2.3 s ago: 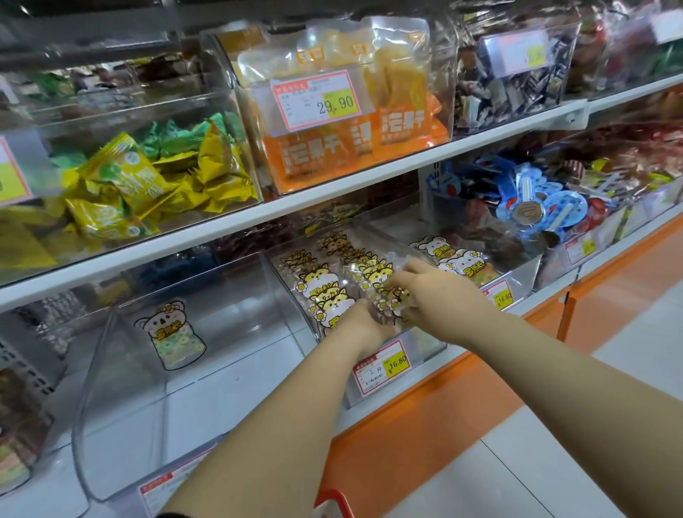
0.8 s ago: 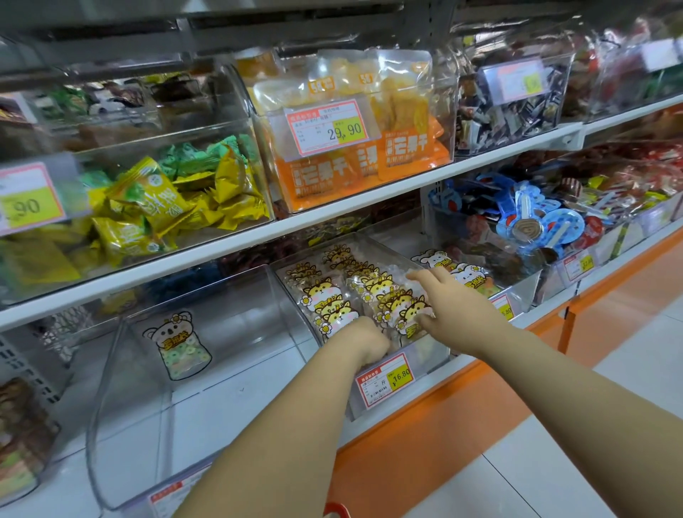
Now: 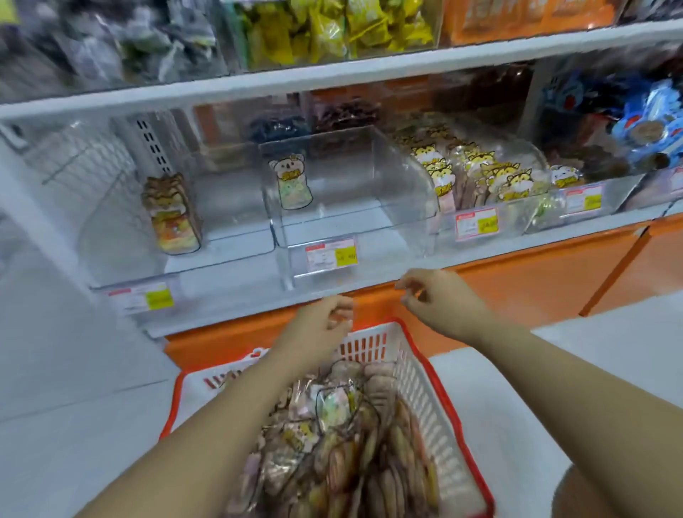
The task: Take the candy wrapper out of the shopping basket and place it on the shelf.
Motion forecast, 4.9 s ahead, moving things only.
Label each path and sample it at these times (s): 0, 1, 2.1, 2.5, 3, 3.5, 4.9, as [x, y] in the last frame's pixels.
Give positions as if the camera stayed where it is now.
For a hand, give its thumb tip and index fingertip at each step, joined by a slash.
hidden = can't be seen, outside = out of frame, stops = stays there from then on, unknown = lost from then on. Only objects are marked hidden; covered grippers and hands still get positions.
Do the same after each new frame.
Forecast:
orange fox candy packets: hidden [367, 452] [351, 352] [345, 365] [302, 368] [319, 339] [302, 343]
left hand: [342, 332]/[352, 316] [327, 494]/[332, 461] [317, 388]/[326, 397] [312, 389]/[316, 378] [278, 348]/[311, 345] [311, 362]/[311, 346] [295, 334]/[319, 340]
right hand: [402, 305]/[392, 300] [404, 452]/[407, 426] [372, 376]/[363, 366] [392, 371]/[398, 362] [346, 396]/[336, 373] [356, 359]/[355, 345] [334, 364]/[325, 356]

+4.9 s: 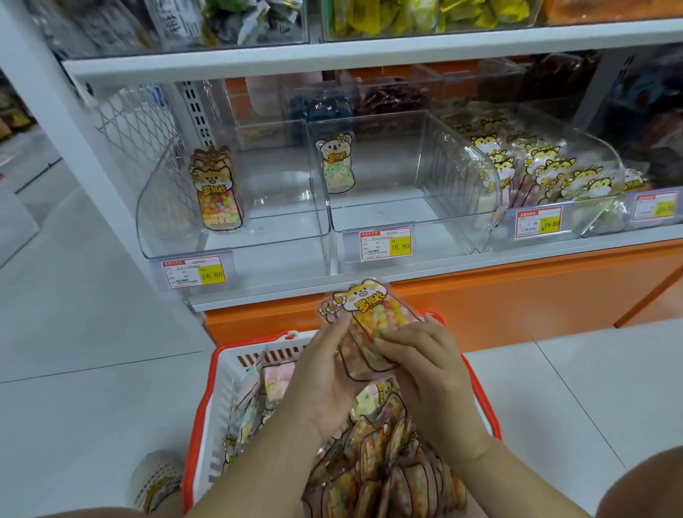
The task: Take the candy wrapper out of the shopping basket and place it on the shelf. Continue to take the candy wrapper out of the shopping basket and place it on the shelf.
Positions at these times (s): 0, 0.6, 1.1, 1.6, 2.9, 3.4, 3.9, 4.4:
orange fox candy packets: [369, 327] [324, 271] [237, 182] [229, 198] [212, 202] stops
left hand: [353, 318]/[374, 325] [306, 270]/[301, 239] [218, 203]/[177, 138] [183, 233]/[183, 201] [191, 258]/[192, 230] [187, 234]/[192, 207] [190, 245]/[197, 219] [277, 330]/[289, 314]
right hand: [391, 352]/[380, 342] [318, 283]/[322, 252] [237, 211]/[228, 179] [232, 215]/[229, 202] [221, 224]/[241, 223] [217, 228]/[245, 225] [228, 220]/[260, 193] [324, 319]/[309, 300]

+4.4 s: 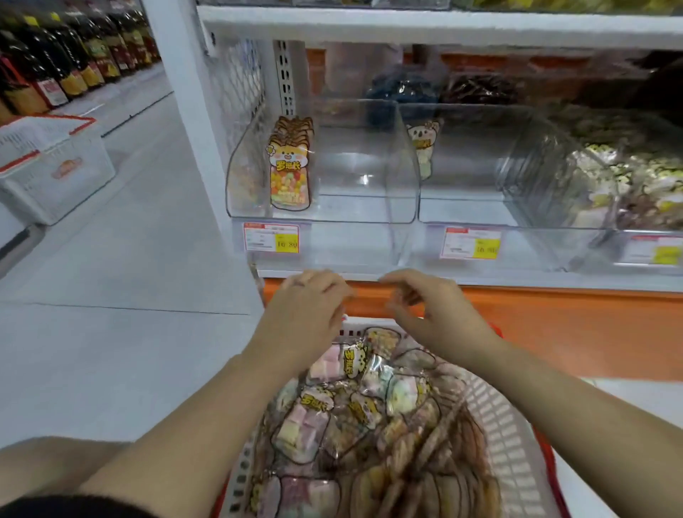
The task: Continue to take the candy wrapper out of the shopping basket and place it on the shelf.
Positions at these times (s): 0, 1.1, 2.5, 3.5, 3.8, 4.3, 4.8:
orange fox candy packets: hidden [367, 450] [438, 331] [451, 350] [436, 345] [405, 352] [428, 339]
left hand: [340, 309]/[353, 296] [342, 440]/[349, 412] [335, 348]/[340, 337] [403, 378]/[395, 365] [410, 365]/[378, 350] [380, 358]/[385, 341] [366, 336]/[362, 319]
right hand: [390, 309]/[377, 286] [414, 466]/[401, 462] [553, 289]/[550, 299] [538, 349]/[516, 365] [492, 349]/[481, 363] [421, 388]/[441, 330] [471, 344]/[462, 341]

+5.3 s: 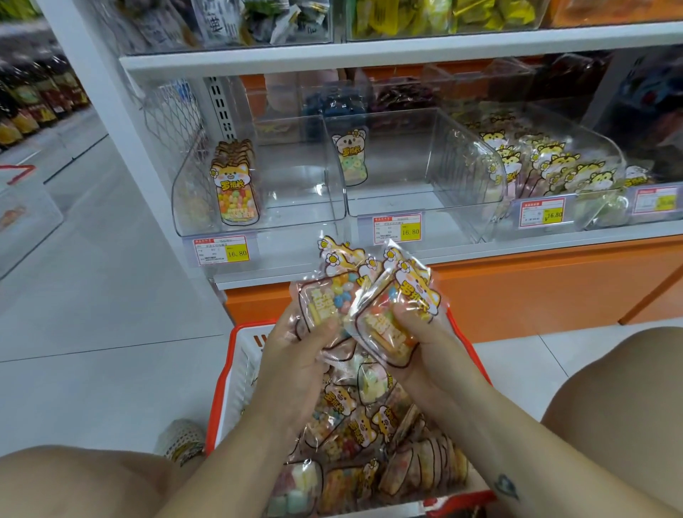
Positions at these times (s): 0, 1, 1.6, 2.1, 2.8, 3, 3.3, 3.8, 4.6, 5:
orange fox candy packets: [366, 302] [359, 324] [347, 309] [286, 183] [287, 162] [290, 171] [296, 171] [285, 173] stops
left hand: [338, 324]/[332, 299] [324, 325]/[312, 304] [351, 346]/[345, 306] [286, 210]/[267, 170] [265, 214]/[259, 207] [267, 214]/[262, 210] [265, 214]/[256, 204] stops
right hand: [391, 309]/[382, 302] [382, 329]/[381, 316] [342, 326]/[335, 302] [276, 209]/[291, 186] [272, 179]/[293, 161] [283, 194]/[292, 173] [292, 179]/[304, 175] [272, 180]/[301, 161] [276, 197]/[303, 161] [294, 179]/[305, 170]

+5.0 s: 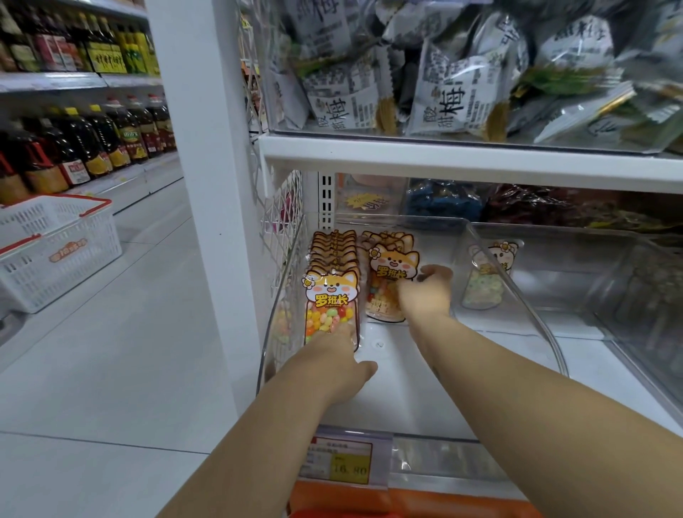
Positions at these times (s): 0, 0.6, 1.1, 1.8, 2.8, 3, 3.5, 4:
right hand: [404, 290]/[419, 277] [420, 285]/[420, 276] [390, 288]/[384, 272] [385, 287]/[409, 264] [427, 252]/[412, 255] [427, 246]/[410, 247] [408, 278]/[398, 283] [369, 314]/[411, 283]

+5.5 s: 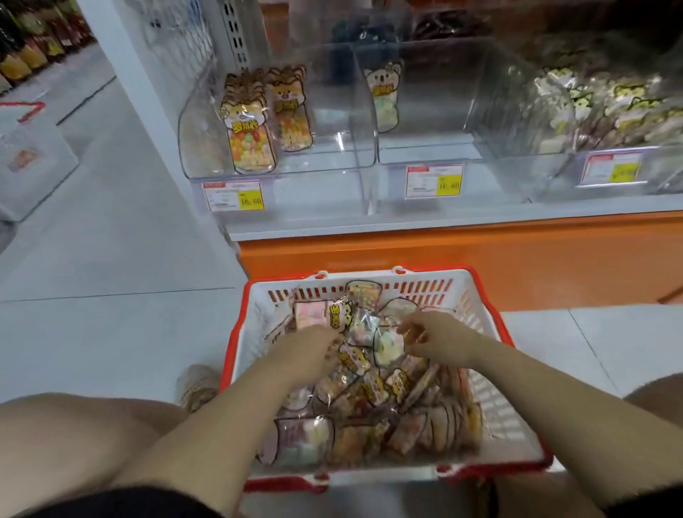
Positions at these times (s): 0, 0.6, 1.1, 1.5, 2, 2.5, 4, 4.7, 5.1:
pastel marshmallow packet: [297, 440] [310, 441] [297, 375] [303, 376] [315, 355] [332, 337] [403, 259] [434, 274] [490, 231]
bunch of pastel marshmallow packets: hidden hidden hidden hidden hidden [409, 320] [544, 213] [504, 212] [504, 208]
left hand: [339, 357]/[340, 344] [296, 452]/[293, 442] [305, 368]/[291, 357] [291, 364]/[300, 344] [305, 334]/[305, 331] [324, 311]/[326, 311] [409, 219]/[416, 239] [383, 232]/[407, 246] [483, 175]/[447, 219]
right hand: [406, 352]/[401, 339] [410, 435]/[417, 438] [388, 364]/[381, 326] [393, 350]/[357, 314] [409, 358]/[377, 342] [419, 325]/[407, 309] [586, 191]/[560, 195] [535, 204]/[516, 204] [529, 205]/[519, 206]

